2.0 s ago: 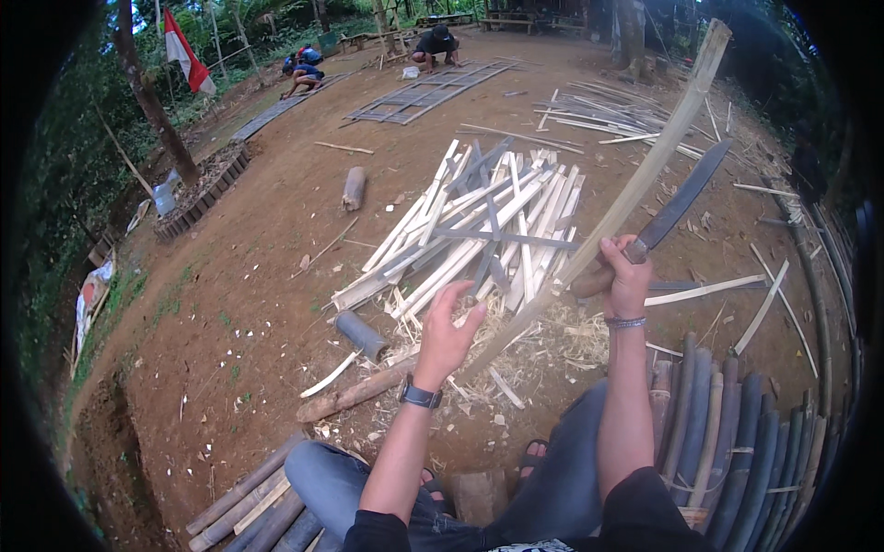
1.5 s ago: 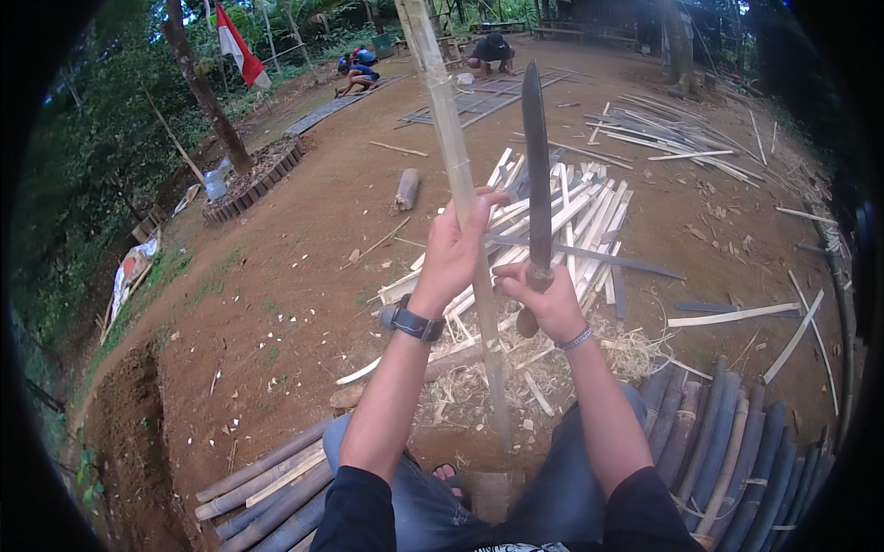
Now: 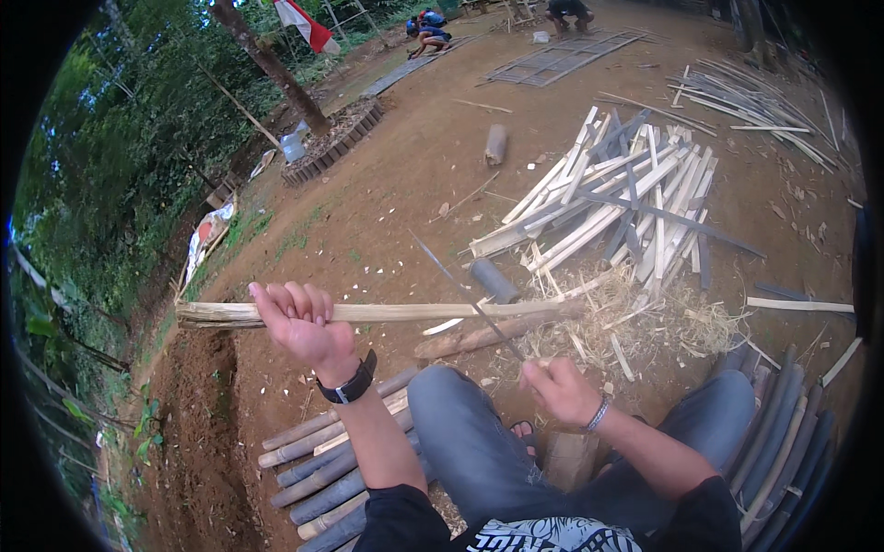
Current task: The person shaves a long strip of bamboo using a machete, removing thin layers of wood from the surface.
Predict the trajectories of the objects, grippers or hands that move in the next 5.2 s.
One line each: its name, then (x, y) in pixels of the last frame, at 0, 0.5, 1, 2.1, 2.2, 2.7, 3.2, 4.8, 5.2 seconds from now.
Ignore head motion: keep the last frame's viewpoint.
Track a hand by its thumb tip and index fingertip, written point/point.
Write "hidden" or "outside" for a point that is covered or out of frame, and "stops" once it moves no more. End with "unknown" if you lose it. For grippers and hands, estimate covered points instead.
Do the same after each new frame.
long pale bamboo strip: (394, 312) (405, 324) (417, 333) (439, 357) (438, 358) (444, 357) (449, 358) (449, 355) (452, 352)
machete with dark blade: (477, 306) (484, 338) (509, 338) (496, 355) (497, 351) (513, 343) (492, 363) (521, 342) (524, 339)
left hand: (247, 292)/(286, 318) (257, 302)/(292, 331) (263, 324)/(300, 353) (364, 360)/(384, 384) (363, 363)/(382, 387) (369, 367)/(386, 391) (375, 372)/(392, 392) (385, 363)/(400, 382) (382, 364)/(399, 384)
right hand: (526, 364)/(531, 393) (505, 381)/(510, 415) (515, 379)/(515, 414) (508, 395)/(508, 427) (508, 396)/(505, 430) (511, 388)/(507, 420) (502, 401)/(503, 429) (522, 376)/(516, 413) (522, 373)/(517, 410)

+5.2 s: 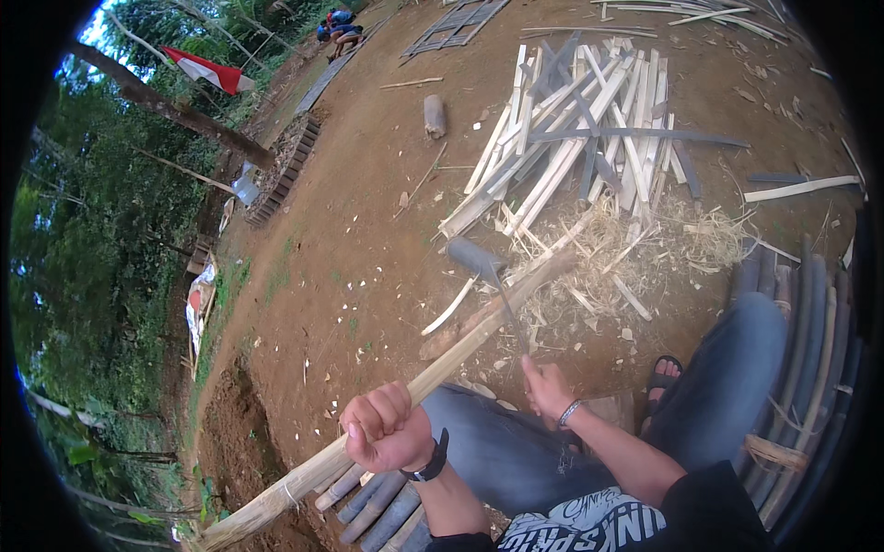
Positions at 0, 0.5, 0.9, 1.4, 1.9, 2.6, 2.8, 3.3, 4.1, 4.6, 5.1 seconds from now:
long pale bamboo strip: (421, 385) (411, 374) (407, 348) (398, 310) (387, 298) (389, 289) (392, 282) (388, 281) (395, 274) (403, 280) (401, 287)
machete with dark blade: (514, 322) (482, 323) (524, 299) (516, 299) (527, 277) (511, 285) (539, 289) (522, 285) (499, 292) (525, 290) (550, 283)
left hand: (347, 426)/(377, 435) (326, 406)/(359, 421) (298, 373)/(330, 393) (274, 319)/(300, 343) (270, 298)/(294, 324) (272, 279)/(296, 307) (276, 270)/(298, 297) (276, 271)/(299, 299) (281, 263)/(302, 294) (282, 275)/(306, 306) (282, 282)/(307, 312)
right hand: (523, 360)/(531, 398) (511, 356)/(525, 388) (534, 328)/(545, 360) (529, 319)/(544, 353) (537, 297)/(550, 332) (532, 311)/(541, 342) (551, 310)/(562, 338) (536, 310)/(551, 340) (522, 314)/(532, 347) (536, 319)/(548, 350) (548, 313)/(553, 347)

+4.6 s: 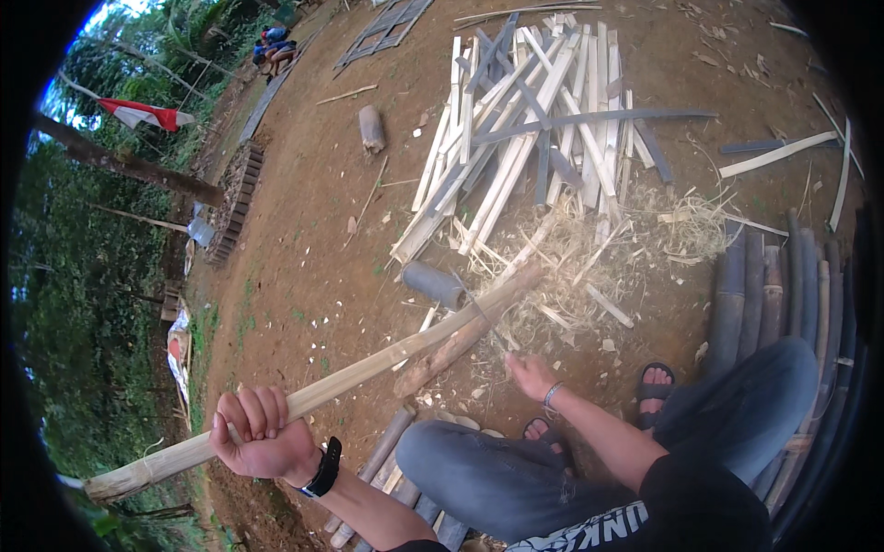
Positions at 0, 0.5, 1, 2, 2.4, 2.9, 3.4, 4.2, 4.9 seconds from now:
long pale bamboo strip: (336, 384) (334, 393) (346, 391) (347, 378) (347, 373) (346, 380) (345, 369) (346, 368) (344, 355)
machete with dark blade: (488, 323) (514, 310) (477, 344) (490, 330) (497, 320) (486, 309) (508, 313) (519, 304) (508, 311)
right hand: (504, 354)/(523, 381) (517, 343)/(529, 376) (498, 367)/(513, 395) (506, 352)/(519, 381) (508, 348)/(525, 377) (501, 332)/(521, 365) (512, 339)/(525, 371) (518, 332)/(527, 365) (509, 338)/(518, 368)

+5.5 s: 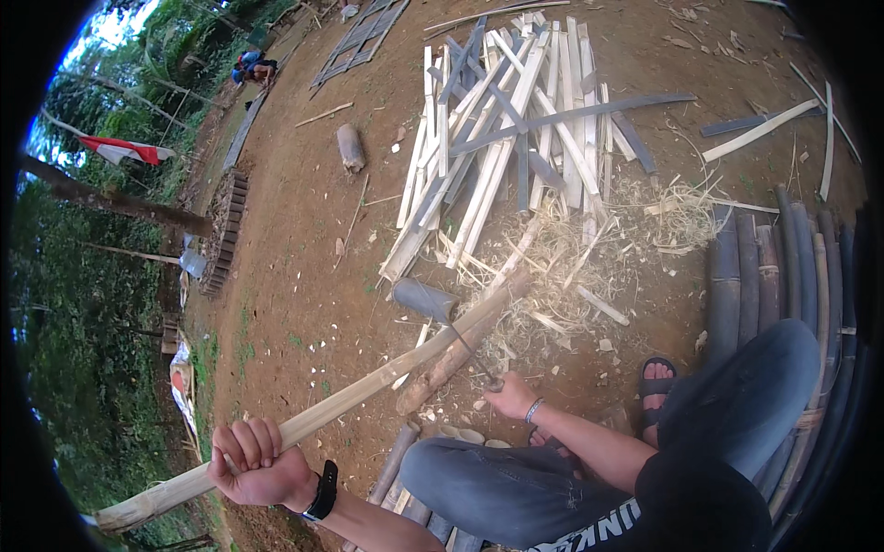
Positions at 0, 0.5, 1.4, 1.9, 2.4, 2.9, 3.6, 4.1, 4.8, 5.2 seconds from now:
long pale bamboo strip: (329, 410) (323, 411) (304, 429) (294, 474) (301, 495) (309, 509) (287, 499) (254, 485) (255, 307) (365, 224)
machete with dark blade: (470, 349) (504, 335) (494, 329) (463, 370) (460, 387) (489, 359) (491, 364) (530, 325) (478, 297) (469, 228)
left hand: (209, 448)/(240, 466) (217, 467)/(242, 468) (217, 446)/(249, 460) (249, 471)/(278, 481) (278, 500)/(303, 496) (299, 534)/(308, 512) (293, 515)/(307, 498) (239, 471)/(271, 483) (81, 245)/(107, 240) (176, 156)/(228, 137)
right hand: (487, 391)/(499, 395) (514, 365)/(525, 374) (495, 376)/(506, 383) (478, 425)/(494, 429) (484, 438)/(496, 436) (495, 427)/(508, 434) (497, 428)/(508, 431) (521, 375)/(541, 381) (530, 382)/(550, 368) (498, 359)/(525, 347)

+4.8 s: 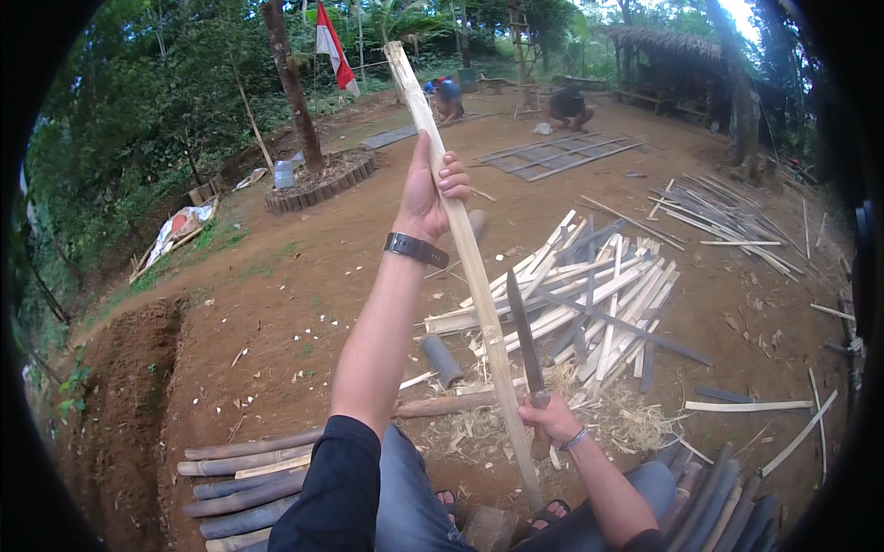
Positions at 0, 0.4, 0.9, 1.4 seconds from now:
long pale bamboo strip: (472, 262) (514, 280) (509, 371) (447, 360)
machete with dark blade: (528, 352) (552, 318) (541, 342) (539, 346)
left hand: (420, 134)/(444, 159) (487, 171)/(495, 184) (501, 458)/(455, 400) (387, 338)/(400, 349)
right hand: (517, 412)/(530, 415) (514, 386)/(530, 390) (512, 359)/(518, 368) (507, 377)/(506, 389)

